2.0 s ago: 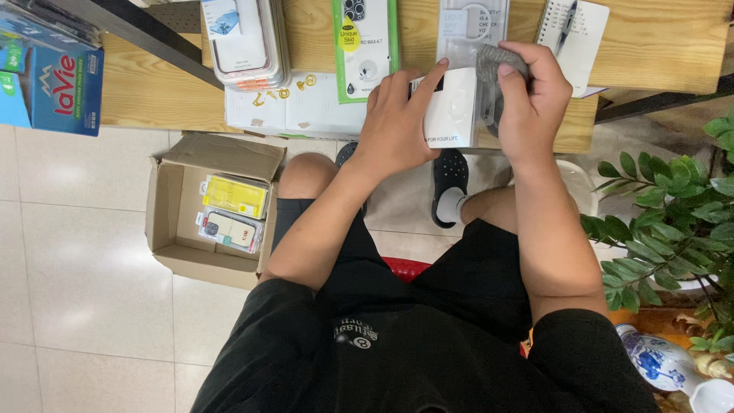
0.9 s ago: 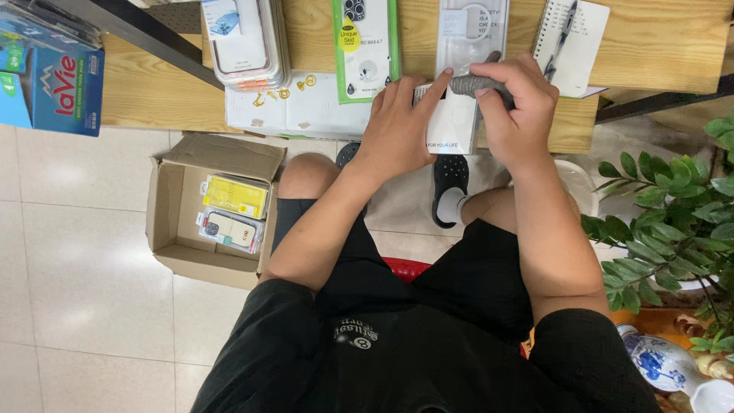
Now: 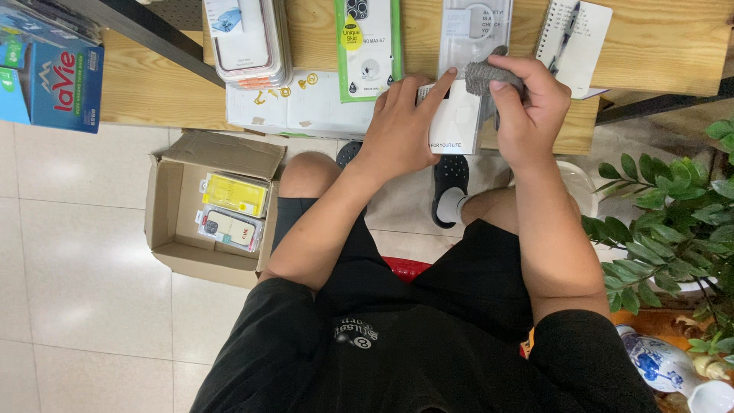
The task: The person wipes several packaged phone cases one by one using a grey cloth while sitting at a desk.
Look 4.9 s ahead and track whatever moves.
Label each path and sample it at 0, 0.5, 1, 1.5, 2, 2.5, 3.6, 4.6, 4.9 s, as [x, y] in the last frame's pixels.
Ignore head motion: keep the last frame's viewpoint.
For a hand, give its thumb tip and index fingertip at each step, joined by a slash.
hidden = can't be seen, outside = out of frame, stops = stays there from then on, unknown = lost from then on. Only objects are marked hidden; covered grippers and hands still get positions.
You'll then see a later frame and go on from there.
grey cloth: [489, 80] [496, 76] [502, 71] [492, 80] stops
right hand: [496, 79]/[492, 61] [511, 70]/[509, 50] [518, 68]/[514, 49] [503, 78]/[497, 57] [502, 80]/[499, 59] [504, 81]/[501, 56] stops

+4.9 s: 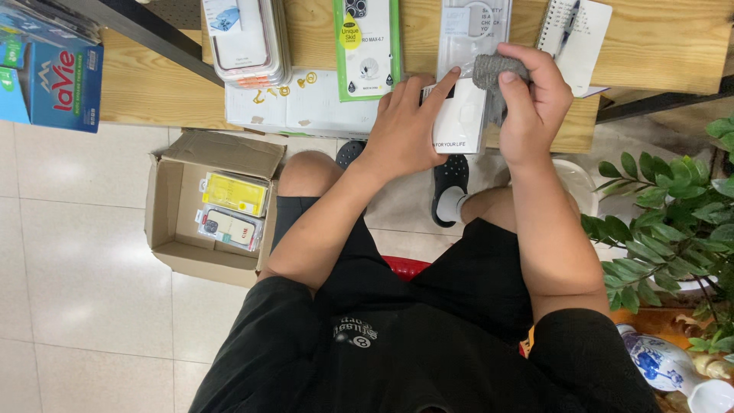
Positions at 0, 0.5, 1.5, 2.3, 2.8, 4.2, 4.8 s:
grey cloth: [493, 76] [492, 75] [492, 75] [493, 63] [482, 79] [461, 107] [455, 115]
white Likgus phone case package: [443, 116] [444, 116] [443, 116] [435, 101] [429, 93] [401, 70] [398, 69]
left hand: [445, 157]/[452, 70] [446, 156]/[453, 70] [445, 156]/[453, 72] [446, 141]/[434, 51] [453, 130]/[423, 43] [436, 91]/[369, 29] [434, 87]/[370, 27]
right hand: [506, 73]/[502, 49] [505, 75]/[501, 50] [504, 74]/[499, 50] [501, 77]/[510, 52] [493, 91]/[503, 68] [472, 94]/[469, 84] [467, 99]/[463, 89]

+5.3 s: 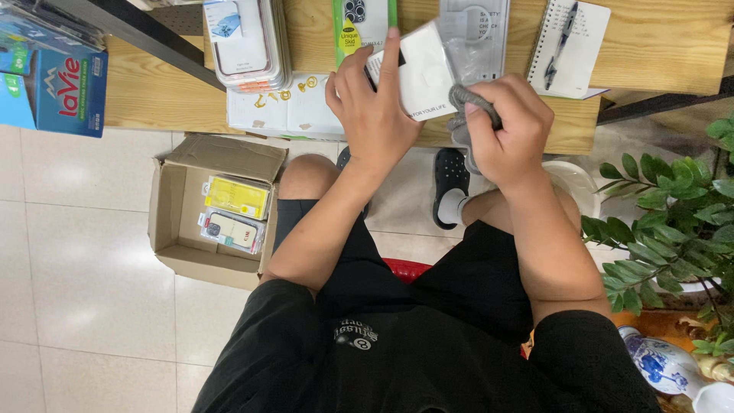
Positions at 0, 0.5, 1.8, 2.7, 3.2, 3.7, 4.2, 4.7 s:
grey cloth: [467, 115] [490, 88] [485, 103] [467, 102] [503, 72] [448, 96] [392, 147] [439, 108]
white Likgus phone case package: [408, 78] [430, 101] [412, 107] [406, 111] [411, 103] [430, 147] [392, 101] [437, 130]
left hand: [428, 79]/[386, 35] [408, 110]/[435, 57] [375, 93]/[442, 89] [364, 101]/[439, 85] [370, 75]/[434, 68] [407, 91]/[458, 103] [345, 70]/[428, 76] [370, 86]/[439, 78]
right hand: [471, 102]/[465, 95] [499, 77]/[499, 60] [505, 68]/[508, 72] [475, 101]/[470, 59] [510, 69]/[520, 76] [440, 148]/[441, 83] [353, 206]/[348, 152] [433, 146]/[451, 79]

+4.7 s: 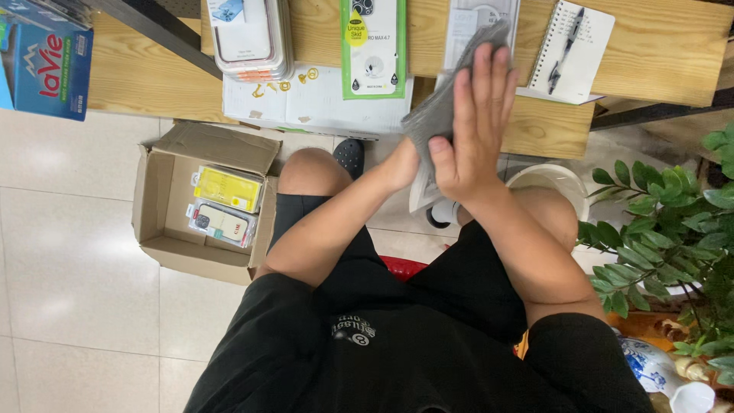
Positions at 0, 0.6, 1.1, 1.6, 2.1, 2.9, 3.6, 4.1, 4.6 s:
grey cloth: [447, 103] [394, 125] [469, 99] [457, 112] [447, 130] [504, 109] [461, 94] [410, 144] [442, 122]
white Likgus phone case package: [442, 126] [383, 73] [446, 99] [429, 87] [442, 96] [474, 126] [438, 105] [415, 80] [449, 112]
left hand: [376, 78]/[445, 73] [335, 47]/[418, 54] [413, 94]/[445, 96] [389, 66]/[411, 58] [427, 132]/[448, 71] [467, 159]/[494, 118] [435, 149]/[469, 108] [364, 77]/[461, 80] [414, 104]/[462, 93]
right hand: [439, 142]/[461, 74] [380, 180]/[371, 116] [473, 85]/[514, 28] [476, 96]/[485, 49] [460, 132]/[469, 69] [508, 124]/[533, 38] [464, 116]/[492, 59] [370, 183]/[360, 146] [430, 140]/[434, 91]

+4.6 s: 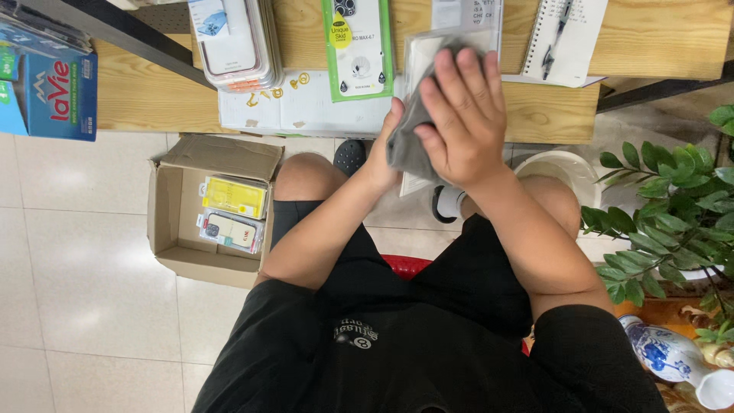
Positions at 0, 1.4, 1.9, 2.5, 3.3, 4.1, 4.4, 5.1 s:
grey cloth: [424, 120] [394, 118] [400, 125] [409, 127] [407, 138] [446, 95] [446, 112] [447, 144]
white Likgus phone case package: [436, 109] [368, 78] [374, 77] [397, 76] [398, 73] [344, 73] [370, 70] [399, 76]
left hand: [399, 104]/[449, 88] [312, 57]/[407, 54] [324, 58]/[408, 55] [390, 98]/[406, 97] [366, 118]/[417, 81] [318, 107]/[340, 35] [383, 120]/[343, 22] [352, 76]/[381, 39]
right hand: [414, 140]/[414, 90] [377, 168]/[364, 121] [373, 179]/[361, 137] [369, 180]/[355, 144] [410, 149]/[430, 77] [471, 56]/[452, 63] [387, 150]/[404, 95] [435, 115]/[422, 96]

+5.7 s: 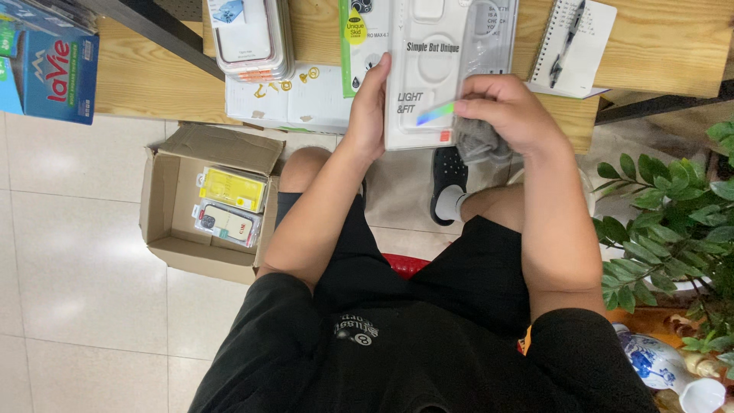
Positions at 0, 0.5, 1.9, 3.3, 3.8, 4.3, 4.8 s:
grey cloth: [482, 140] [516, 107] [446, 101] [467, 75] [485, 177] [447, 259] [467, 256]
white Likgus phone case package: [427, 65] [473, 35] [476, 14] [476, 14] [476, 14] [476, 14] hidden
green phone case package: [365, 41] [365, 41] [365, 41] [372, 33] [378, 239] [353, 366] outside
left hand: [382, 58]/[423, 49] [446, 105]/[431, 70] [445, 95]/[435, 101] [409, 67]/[353, 4] [399, 200]/[350, 115] [371, 263]/[366, 225] [354, 300]/[385, 300]
right hand: [458, 105]/[446, 97] [495, 68]/[493, 64] [475, 56]/[458, 62] [498, 51]/[505, 60] [516, 153]/[513, 155] [473, 243]/[470, 238] [479, 243]/[471, 237]

